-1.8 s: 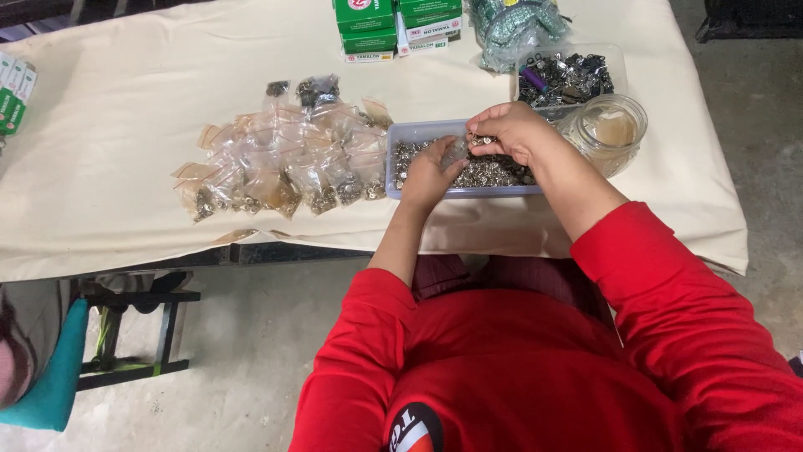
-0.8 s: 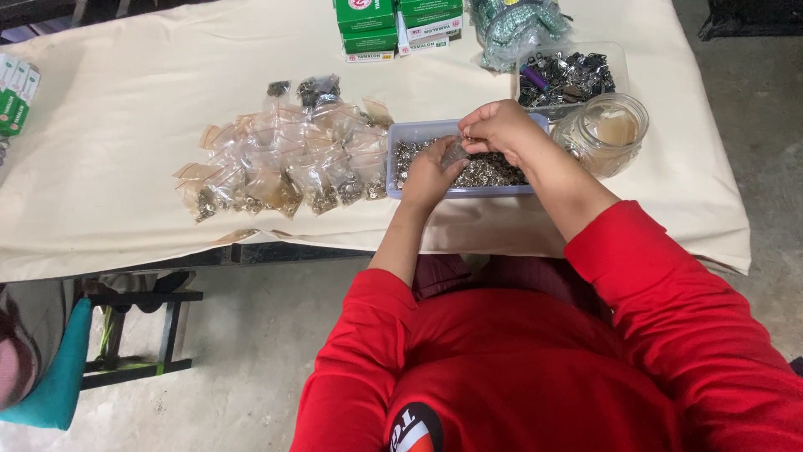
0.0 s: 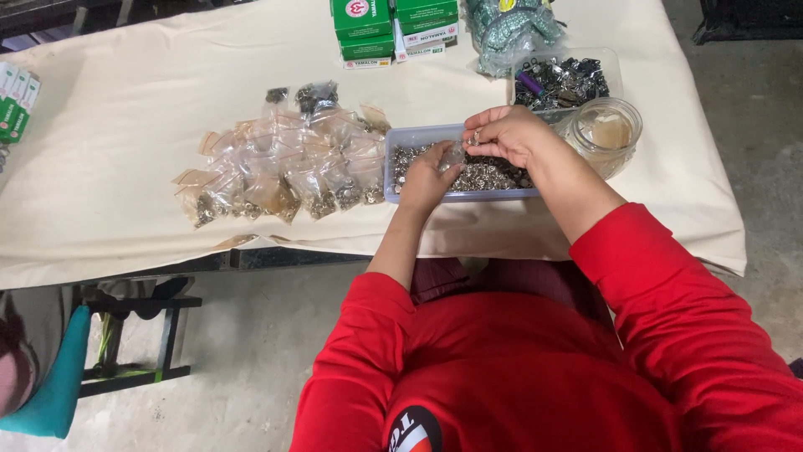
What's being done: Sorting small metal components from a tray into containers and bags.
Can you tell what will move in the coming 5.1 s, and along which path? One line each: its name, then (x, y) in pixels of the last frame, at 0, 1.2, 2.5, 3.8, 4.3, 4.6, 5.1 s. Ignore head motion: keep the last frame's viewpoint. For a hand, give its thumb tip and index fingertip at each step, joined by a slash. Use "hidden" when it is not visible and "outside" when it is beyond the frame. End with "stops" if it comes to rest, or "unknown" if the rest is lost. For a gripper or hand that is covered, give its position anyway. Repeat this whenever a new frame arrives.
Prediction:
single silver snap fastener: hidden hidden (435, 224) (439, 223) (484, 149) hidden hidden
right hand: (478, 140)/(467, 125) (479, 134)/(465, 125) (464, 135)/(450, 123) (441, 250)/(447, 247) (483, 154)/(481, 140) (451, 147)/(458, 137) (474, 159)/(476, 154)

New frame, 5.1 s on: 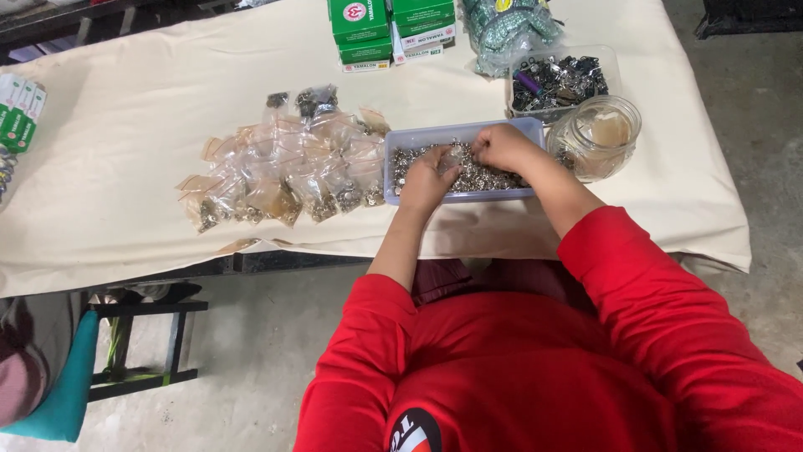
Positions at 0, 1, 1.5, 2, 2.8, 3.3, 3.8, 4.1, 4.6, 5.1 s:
small clear zip bag: (449, 161) (450, 160) (452, 160) (453, 158) (452, 159) (449, 155) (458, 148) (451, 158) (334, 195) (343, 196)
handful of silver snap fasteners: (478, 151) (491, 152) (474, 135) (471, 144) (461, 146) hidden hidden hidden hidden hidden
left hand: (459, 172)/(451, 150) (461, 172)/(452, 151) (461, 172)/(453, 150) (461, 173)/(453, 150) (461, 171)/(454, 149) (458, 164)/(454, 141) (463, 172)/(466, 152) (465, 157)/(467, 149) (337, 186)/(339, 180) (342, 209)/(338, 204)
right hand: (473, 160)/(476, 155) (488, 138)/(489, 132) (469, 145)/(462, 133) (473, 141)/(463, 132) (470, 141)/(458, 134) (468, 153)/(454, 159) (455, 134)/(452, 125) (453, 146)/(454, 139) (536, 185)/(528, 177) (574, 199)/(564, 196)

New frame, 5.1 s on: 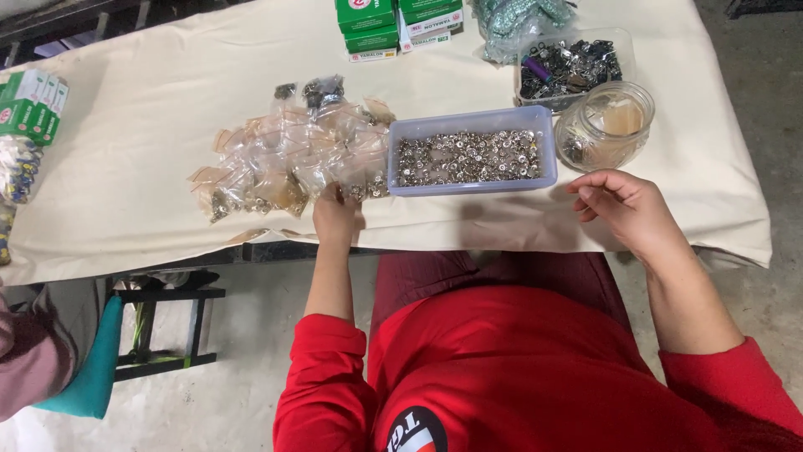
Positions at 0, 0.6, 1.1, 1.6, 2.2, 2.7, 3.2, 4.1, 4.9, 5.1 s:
small clear zip bag: hidden hidden hidden (614, 115) (517, 155) (472, 176) (481, 193) (464, 274) (355, 203) (357, 204)
left hand: (349, 201)/(345, 196) (345, 201)/(332, 187) (334, 190)/(326, 179) (330, 195)/(313, 183) (483, 189)/(471, 152) (483, 183)/(485, 175) (483, 201)/(488, 195) (489, 272)/(495, 259) (328, 192)/(346, 168) (333, 194)/(349, 171)
right hand: (582, 191)/(572, 188) (626, 124)/(596, 126) (599, 158)/(582, 144) (623, 103)/(603, 101) (530, 131)/(533, 123) (522, 160)/(513, 150) (492, 195)/(492, 191) (491, 264)/(472, 266) (417, 161)/(403, 144) (400, 182)/(400, 147)

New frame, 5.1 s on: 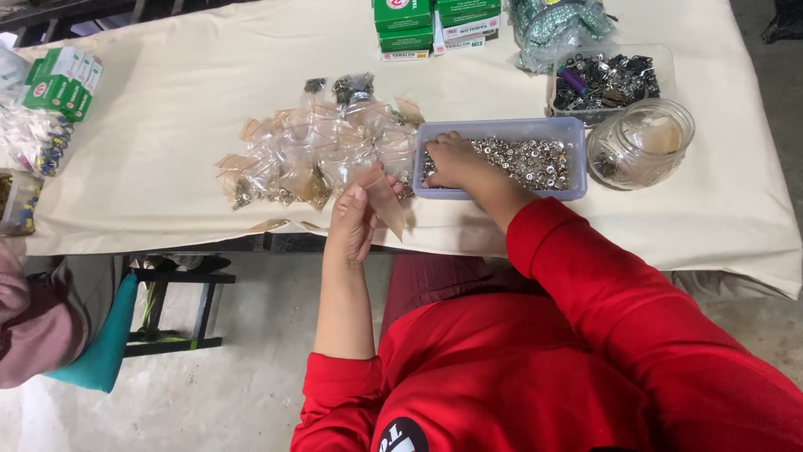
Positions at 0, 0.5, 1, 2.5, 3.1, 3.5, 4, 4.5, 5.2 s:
small clear zip bag: (384, 201) (416, 158) (455, 130) (480, 155) (477, 158) (472, 148) (473, 151) (474, 152) (480, 154)
left hand: (363, 189)/(378, 167) (416, 154)/(405, 131) (470, 139)/(450, 108) (487, 172)/(481, 141) (487, 175)/(483, 139) (481, 160)/(473, 130) (480, 165)/(475, 135) (481, 166)/(476, 136) (488, 170)/(484, 138)
right hand: (423, 183)/(426, 148) (456, 183)/(458, 176) (534, 181)/(534, 174) (524, 135)/(519, 133) (486, 153)/(493, 159) (498, 183)/(482, 156) (516, 172)/(511, 164) (519, 147)/(519, 139) (516, 138)/(512, 128)

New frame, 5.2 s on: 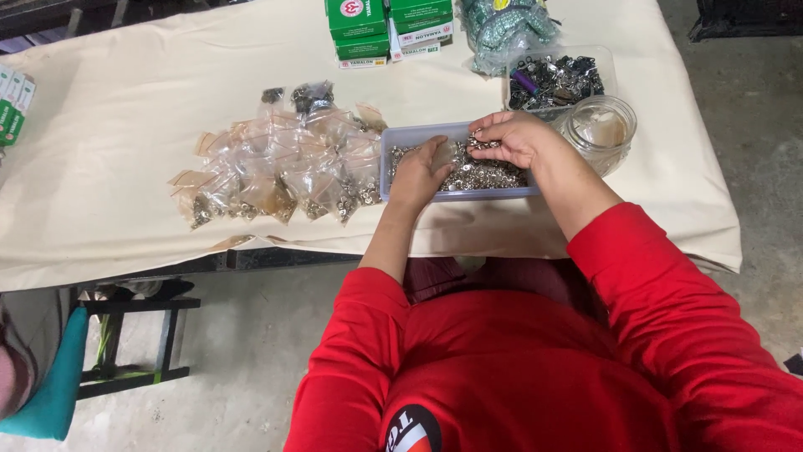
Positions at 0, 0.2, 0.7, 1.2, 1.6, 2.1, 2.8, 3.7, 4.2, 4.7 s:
handful of silver snap fasteners: (481, 142) (471, 140) (470, 143) (478, 141) (468, 142) (470, 144) (465, 144) (462, 142) (474, 141) (461, 144)
right hand: (475, 137)/(471, 128) (465, 134)/(460, 126) (464, 138)/(460, 128) (471, 127)/(465, 123) (464, 138)/(458, 129) (464, 137)/(458, 128) (465, 138)/(457, 129) (463, 143)/(454, 134) (474, 142)/(463, 129) (464, 144)/(452, 132)

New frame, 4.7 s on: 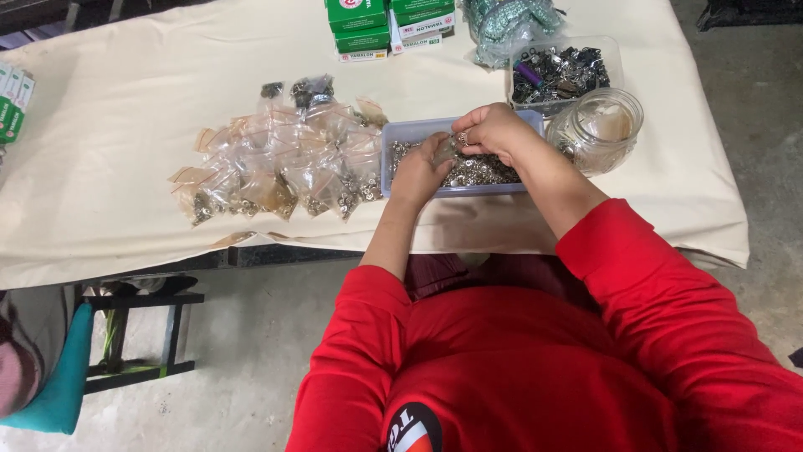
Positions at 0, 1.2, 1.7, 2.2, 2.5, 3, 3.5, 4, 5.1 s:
handful of silver snap fasteners: (463, 138) (467, 136) (467, 131) (471, 136) (474, 134) (461, 137) (478, 131) (461, 136) hidden

